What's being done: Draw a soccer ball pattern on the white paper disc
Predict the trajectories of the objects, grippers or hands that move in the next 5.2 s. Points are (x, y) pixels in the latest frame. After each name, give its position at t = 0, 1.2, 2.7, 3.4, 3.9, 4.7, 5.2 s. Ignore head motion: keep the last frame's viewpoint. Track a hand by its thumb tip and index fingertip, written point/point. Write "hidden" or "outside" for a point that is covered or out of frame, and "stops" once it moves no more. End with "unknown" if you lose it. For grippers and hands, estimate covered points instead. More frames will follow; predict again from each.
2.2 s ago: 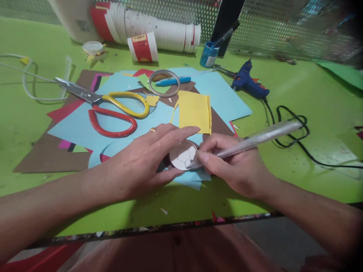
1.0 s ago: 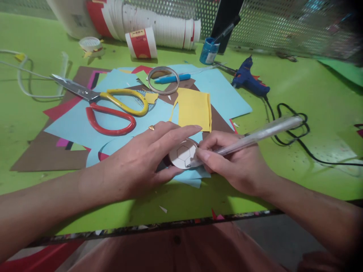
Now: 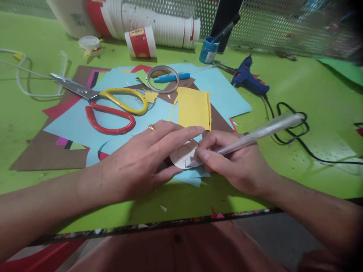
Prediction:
translucent white pen: (246, 141) (257, 132) (247, 153) (260, 150) (250, 133) (242, 142) (242, 143)
left hand: (182, 165)/(200, 133) (192, 176)/(192, 123) (170, 163)/(189, 116) (176, 163)/(187, 119) (178, 161)/(187, 119) (181, 163)/(187, 123) (180, 163)/(188, 123)
right hand: (197, 153)/(204, 162) (213, 119)/(200, 125) (207, 138)/(198, 130) (214, 131)/(203, 124) (207, 138)/(206, 148) (202, 145)/(205, 155) (201, 146)/(203, 156)

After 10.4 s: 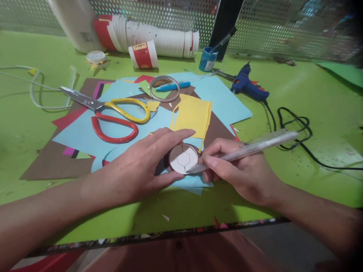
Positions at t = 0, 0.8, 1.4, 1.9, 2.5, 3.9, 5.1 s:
translucent white pen: (242, 153) (244, 152) (244, 152) (250, 145) (240, 141) (248, 152) (238, 153)
left hand: (179, 173)/(191, 134) (181, 172)/(193, 135) (181, 172)/(195, 137) (180, 171)/(196, 136) (186, 177)/(190, 128) (175, 170)/(189, 123) (177, 170)/(190, 128)
right hand: (203, 160)/(204, 169) (204, 159)/(206, 169) (203, 161)/(204, 170) (209, 148)/(213, 160) (209, 139)/(208, 149) (205, 152)/(203, 162) (199, 156)/(199, 165)

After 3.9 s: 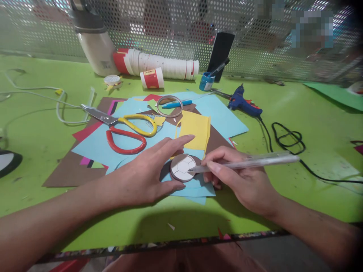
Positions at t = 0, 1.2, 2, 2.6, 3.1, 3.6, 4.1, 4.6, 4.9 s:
translucent white pen: (244, 164) (236, 164) stops
right hand: (207, 164)/(206, 172) (202, 166)/(202, 175) stops

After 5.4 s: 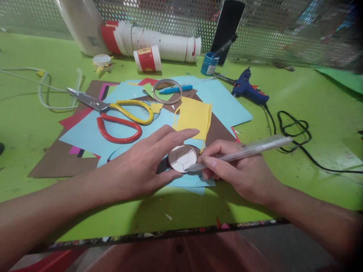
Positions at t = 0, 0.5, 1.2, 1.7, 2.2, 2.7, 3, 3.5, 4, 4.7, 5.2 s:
translucent white pen: (239, 154) (239, 154) (238, 155) (239, 154) (239, 154) (239, 154) (239, 154) (239, 155) (240, 151) (238, 145) (259, 138)
left hand: (180, 170)/(197, 134) (179, 171)/(197, 134) (180, 170)/(198, 136) (182, 171)/(200, 137) (182, 171)/(200, 137) (183, 170)/(200, 138) (182, 171)/(199, 137) (182, 171)/(200, 138) (182, 171)/(200, 138) (190, 179)/(192, 127) (162, 174)/(200, 132)
right hand: (201, 160)/(204, 168) (202, 159)/(203, 168) (202, 161)/(205, 170) (203, 161)/(205, 168) (203, 160)/(204, 167) (203, 161)/(204, 168) (203, 159)/(203, 166) (202, 162)/(204, 169) (204, 154)/(205, 163) (209, 142)/(206, 152) (223, 132)/(213, 138)

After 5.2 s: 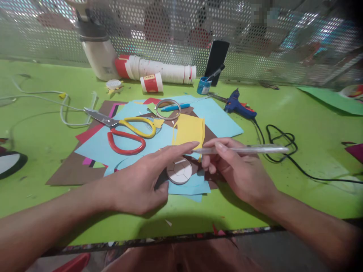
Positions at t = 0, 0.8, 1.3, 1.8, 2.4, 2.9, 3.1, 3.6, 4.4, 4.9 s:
translucent white pen: (242, 150) (243, 153) (232, 151) (232, 156) (227, 160) stops
left hand: (164, 183)/(195, 146) (173, 179)/(193, 145) (180, 184)/(189, 144) (176, 183)/(189, 143) (177, 180)/(189, 143) stops
right hand: (214, 145)/(207, 150) (213, 148)/(205, 151) (210, 151)/(206, 160) (203, 158)/(205, 166) (198, 167)/(202, 172) stops

